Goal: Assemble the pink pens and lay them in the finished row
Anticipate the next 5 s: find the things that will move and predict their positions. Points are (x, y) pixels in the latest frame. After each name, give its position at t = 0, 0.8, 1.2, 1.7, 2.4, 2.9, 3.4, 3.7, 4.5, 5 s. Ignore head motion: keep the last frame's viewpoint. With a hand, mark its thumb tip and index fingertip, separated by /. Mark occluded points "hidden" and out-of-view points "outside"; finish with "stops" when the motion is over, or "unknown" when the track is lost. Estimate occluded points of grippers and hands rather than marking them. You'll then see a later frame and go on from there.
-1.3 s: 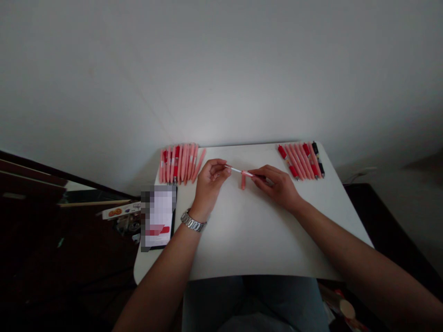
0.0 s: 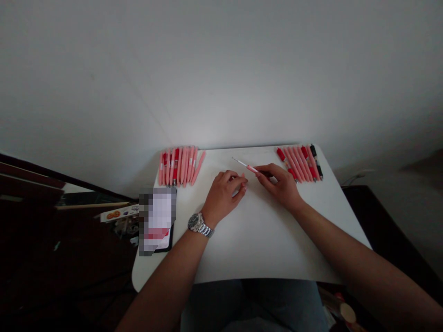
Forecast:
pink pen grip section: (242, 182) (241, 181) (227, 169) (219, 163) (220, 163) (228, 166) (233, 168) stops
left hand: (245, 187)/(249, 183) (240, 185)/(244, 180) (228, 173)/(228, 163) (220, 164)/(218, 164) (220, 164)/(219, 165) (230, 169)/(228, 166) (235, 172)/(234, 169) (235, 173)/(233, 170) (237, 173)/(239, 170) (232, 170)/(233, 166)

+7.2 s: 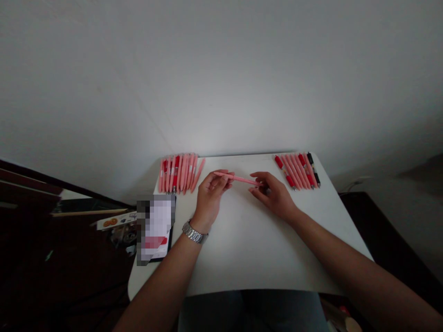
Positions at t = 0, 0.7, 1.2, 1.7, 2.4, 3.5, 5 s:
pink pen body with white refill: (244, 181) (244, 181) (245, 181) (244, 180) (244, 181) (258, 184) (252, 190)
pink pen grip section: (224, 174) (223, 175) (224, 176) (223, 176) (224, 175) (244, 196) (247, 207)
left hand: (228, 177)/(228, 173) (227, 177)/(227, 175) (228, 178)/(230, 175) (226, 177)/(228, 175) (227, 177)/(229, 175) (246, 194)/(246, 194) (251, 200)/(246, 197)
right hand: (251, 189)/(251, 178) (252, 188)/(251, 181) (254, 186)/(251, 186) (252, 188)/(252, 183) (252, 187)/(252, 184) (264, 177)/(265, 181) (253, 185)/(258, 169)

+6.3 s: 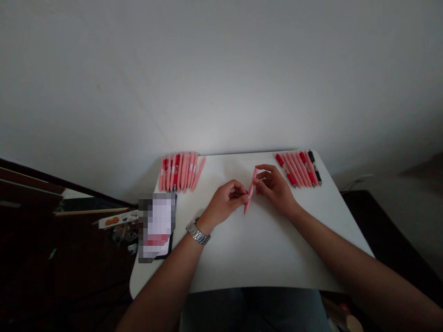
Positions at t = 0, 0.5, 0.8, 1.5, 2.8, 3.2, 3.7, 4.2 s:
left hand: (252, 197)/(244, 195) (251, 196)/(244, 194) (251, 195)/(246, 194) (252, 195)/(246, 194) (238, 179)/(235, 178) (233, 177)/(231, 178) (234, 177)/(232, 178) (233, 179)/(232, 174)
right hand: (254, 181)/(256, 169) (254, 181)/(257, 165) (255, 181)/(258, 164) (249, 188)/(252, 187) (250, 191)/(250, 191) (249, 192)/(247, 188) (249, 191)/(247, 188) (254, 188)/(252, 186)

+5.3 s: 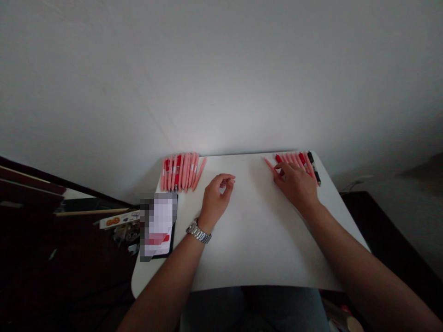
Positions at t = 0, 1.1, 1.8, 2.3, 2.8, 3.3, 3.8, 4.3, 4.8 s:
pink retractable pen: (200, 173) (200, 173) (200, 173) (200, 173) (200, 173) (200, 173) (203, 170) (212, 173) (223, 179)
left hand: (233, 181)/(236, 179) (234, 181)/(236, 180) (234, 181)/(236, 180) (235, 181)/(237, 180) (234, 180)/(237, 179) (219, 177)/(217, 169) (215, 178)/(210, 167) (210, 179)/(212, 173) (219, 180)/(222, 178)
right hand: (276, 173)/(275, 169) (279, 172)/(274, 169) (273, 173)/(270, 171) (254, 187)/(256, 189) stops

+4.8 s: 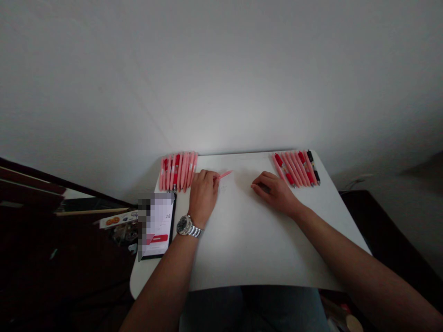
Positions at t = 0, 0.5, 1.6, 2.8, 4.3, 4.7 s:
pink retractable pen: (219, 179) (237, 185) (237, 186) (246, 186) stops
left hand: (217, 179)/(220, 178) (241, 188)/(243, 186) (242, 190)/(244, 185) (238, 183)/(241, 175) (235, 180)/(242, 181) (235, 179)/(240, 178)
right hand: (253, 186)/(253, 189) (250, 187)/(249, 180) (251, 191)/(249, 186) stops

